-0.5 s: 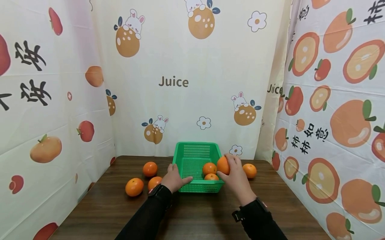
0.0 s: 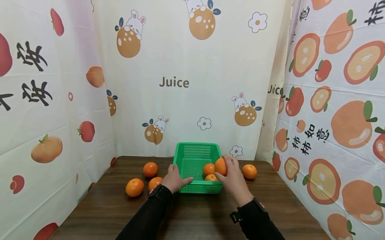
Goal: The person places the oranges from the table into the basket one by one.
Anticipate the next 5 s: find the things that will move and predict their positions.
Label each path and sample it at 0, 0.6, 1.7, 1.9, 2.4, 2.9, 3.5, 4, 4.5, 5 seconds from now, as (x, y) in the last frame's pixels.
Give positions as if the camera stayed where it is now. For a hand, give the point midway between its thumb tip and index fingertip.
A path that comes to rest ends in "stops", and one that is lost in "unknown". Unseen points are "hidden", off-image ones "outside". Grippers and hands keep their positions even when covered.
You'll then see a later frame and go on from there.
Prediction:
orange: (221, 167) (220, 168) (215, 169) (215, 168) (215, 165) (216, 166) (213, 168) (206, 168) (201, 168) (200, 170)
right hand: (219, 164) (217, 166) (213, 166) (213, 166) (214, 162) (215, 164) (210, 166) (203, 167) (195, 168) (195, 169)

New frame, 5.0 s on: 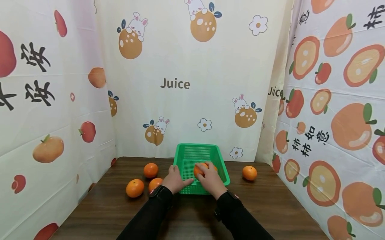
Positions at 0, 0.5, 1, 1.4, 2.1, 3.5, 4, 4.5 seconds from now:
orange: (200, 171) (198, 174) (197, 176) stops
right hand: (195, 169) (193, 174) (192, 177) (192, 178) (190, 179) (190, 181) (197, 174) (211, 177)

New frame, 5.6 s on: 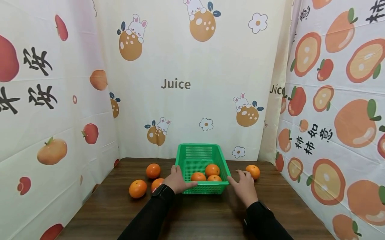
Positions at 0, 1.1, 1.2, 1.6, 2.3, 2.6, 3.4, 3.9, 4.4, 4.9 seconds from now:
orange: (253, 172) (253, 172) (253, 172) (253, 172) (249, 172) (246, 174) (244, 180) stops
right hand: (233, 175) (244, 169) (244, 169) (246, 170) (248, 173) (244, 176) (240, 182) stops

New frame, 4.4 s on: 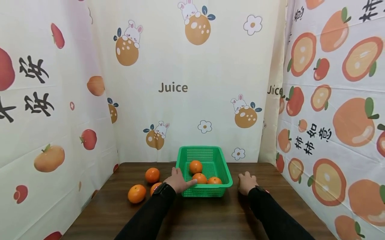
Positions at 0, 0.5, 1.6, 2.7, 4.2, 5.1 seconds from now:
orange: (244, 182) (244, 182) (243, 184) (240, 173) (215, 170) (210, 170)
right hand: (240, 184) (241, 184) (239, 187) (236, 175) (210, 172) (206, 170)

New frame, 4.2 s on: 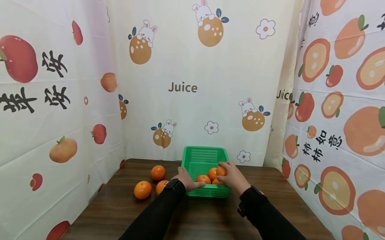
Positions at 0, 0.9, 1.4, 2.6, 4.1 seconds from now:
orange: (222, 171) (218, 171) (212, 169) (210, 176) (196, 162)
right hand: (217, 173) (213, 170) (207, 170) (204, 175) (199, 180)

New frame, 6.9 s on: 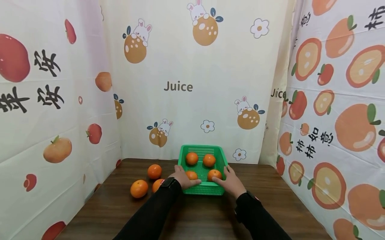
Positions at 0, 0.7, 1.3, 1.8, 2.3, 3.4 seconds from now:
left hand: (190, 174) (190, 174) (188, 174) (186, 176) (182, 182) (167, 190)

